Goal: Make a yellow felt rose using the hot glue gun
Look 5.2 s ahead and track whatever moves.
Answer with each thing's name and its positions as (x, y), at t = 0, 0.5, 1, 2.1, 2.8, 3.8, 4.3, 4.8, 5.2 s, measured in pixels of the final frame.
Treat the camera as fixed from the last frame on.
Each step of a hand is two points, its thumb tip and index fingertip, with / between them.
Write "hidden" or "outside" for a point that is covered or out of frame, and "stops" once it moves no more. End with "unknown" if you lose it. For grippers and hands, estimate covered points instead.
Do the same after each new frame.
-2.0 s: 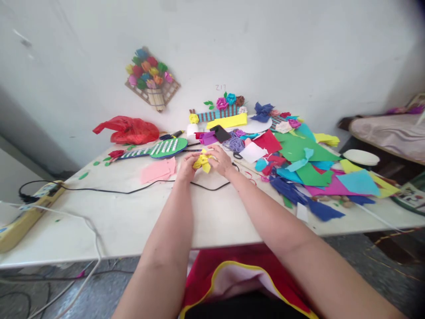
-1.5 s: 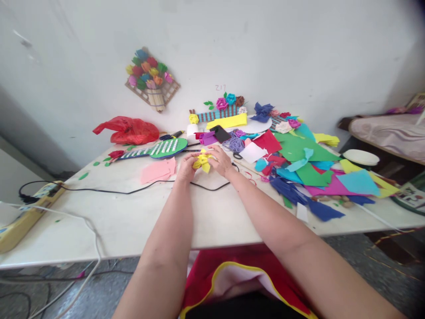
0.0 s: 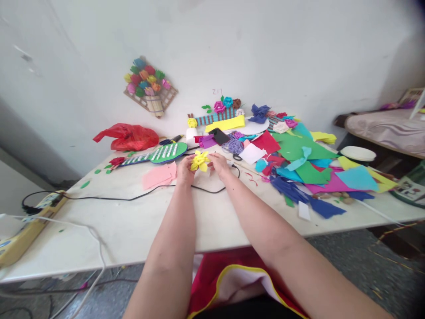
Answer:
left hand: (193, 161)/(194, 156) (195, 160)/(196, 157) (197, 159)/(198, 158) (204, 161)/(200, 161) stops

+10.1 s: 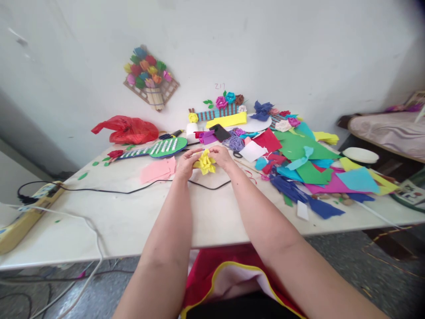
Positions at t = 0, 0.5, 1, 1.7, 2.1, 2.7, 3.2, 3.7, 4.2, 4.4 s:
yellow felt rose: (205, 162) (206, 163) (206, 164) (204, 162) (204, 161) (204, 161) (204, 162) (201, 159) (197, 157) (197, 157)
white hot glue gun: hidden hidden hidden hidden hidden (223, 156) (224, 156) (222, 154) (217, 151) (216, 150)
left hand: (202, 154)/(202, 150) (203, 159)/(201, 156) (203, 156)/(200, 159) (200, 155)/(198, 157) (200, 156)/(197, 157) (202, 155)/(200, 157) (201, 155)/(199, 157) (199, 153)/(196, 155) (191, 151)/(190, 152) (192, 151)/(190, 152)
right hand: (209, 156)/(208, 157) (208, 157)/(207, 157) (207, 156)/(205, 156) (207, 157)/(204, 158) (211, 149)/(209, 153) (239, 156)/(240, 154) (235, 161)/(236, 157) (224, 159)/(228, 157) (220, 158)/(222, 157) (221, 156)/(222, 155)

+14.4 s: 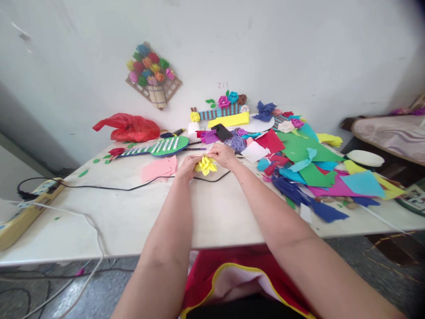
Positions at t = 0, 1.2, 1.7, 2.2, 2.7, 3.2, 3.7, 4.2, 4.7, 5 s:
right hand: (207, 155)/(205, 156) (208, 157)/(205, 158) (208, 156)/(206, 157) (209, 155)/(206, 158) (209, 155)/(206, 157) (211, 155)/(206, 152) (212, 157)/(211, 160) (214, 159)/(215, 162) (211, 156)/(208, 153) (209, 157)/(207, 154)

